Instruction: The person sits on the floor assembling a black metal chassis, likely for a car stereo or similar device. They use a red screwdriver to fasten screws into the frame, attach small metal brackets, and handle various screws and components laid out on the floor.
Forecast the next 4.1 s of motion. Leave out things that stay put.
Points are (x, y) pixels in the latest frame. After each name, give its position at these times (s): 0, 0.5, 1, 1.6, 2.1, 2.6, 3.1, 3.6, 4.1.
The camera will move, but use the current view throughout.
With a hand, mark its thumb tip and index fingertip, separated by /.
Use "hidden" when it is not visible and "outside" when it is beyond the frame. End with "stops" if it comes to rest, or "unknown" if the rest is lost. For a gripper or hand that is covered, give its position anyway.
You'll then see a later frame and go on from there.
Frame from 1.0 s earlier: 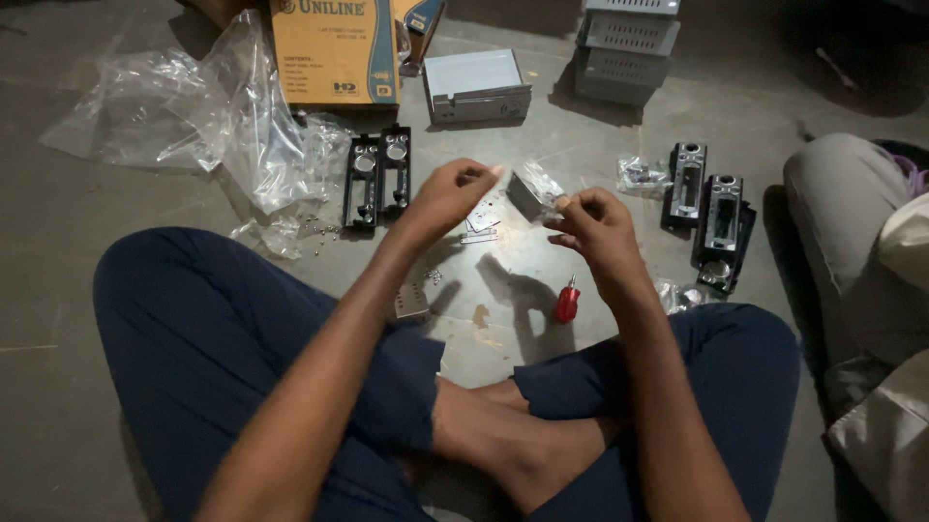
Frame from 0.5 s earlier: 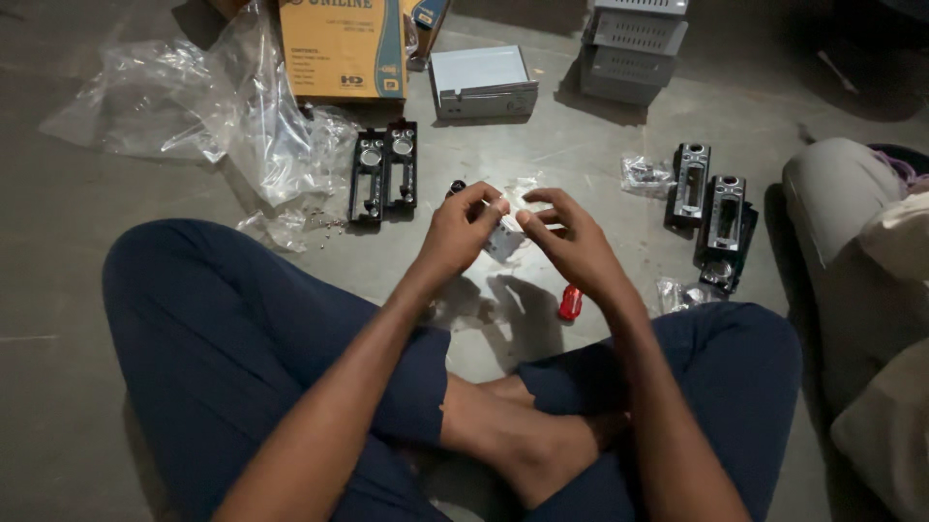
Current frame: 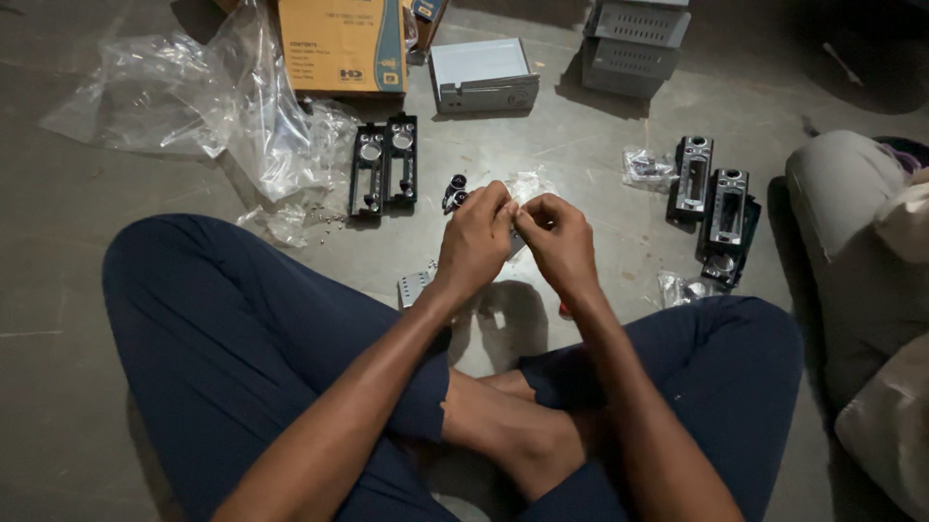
small grey metal bracket: (515, 238) (519, 236) (502, 231) (493, 225) hidden hidden hidden hidden hidden
red screwdriver: (563, 309) (563, 309) (563, 309) (557, 219) (525, 215) (533, 219) (540, 224) (535, 208) (536, 212)
left hand: (512, 204)/(503, 208) (511, 207)/(502, 208) (489, 199)/(480, 204) (482, 186)/(477, 190) (514, 208)/(506, 200) (525, 210)/(517, 209) (510, 197)/(500, 202) (517, 203)/(501, 202) (518, 202)/(502, 204)
right hand: (518, 211)/(525, 216) (522, 207)/(520, 211) (546, 218)/(562, 203) (548, 226)/(554, 224) (524, 216)/(536, 223) (537, 209)/(548, 219) (521, 222)/(536, 218) (530, 213)/(536, 206) (535, 213)/(541, 217)

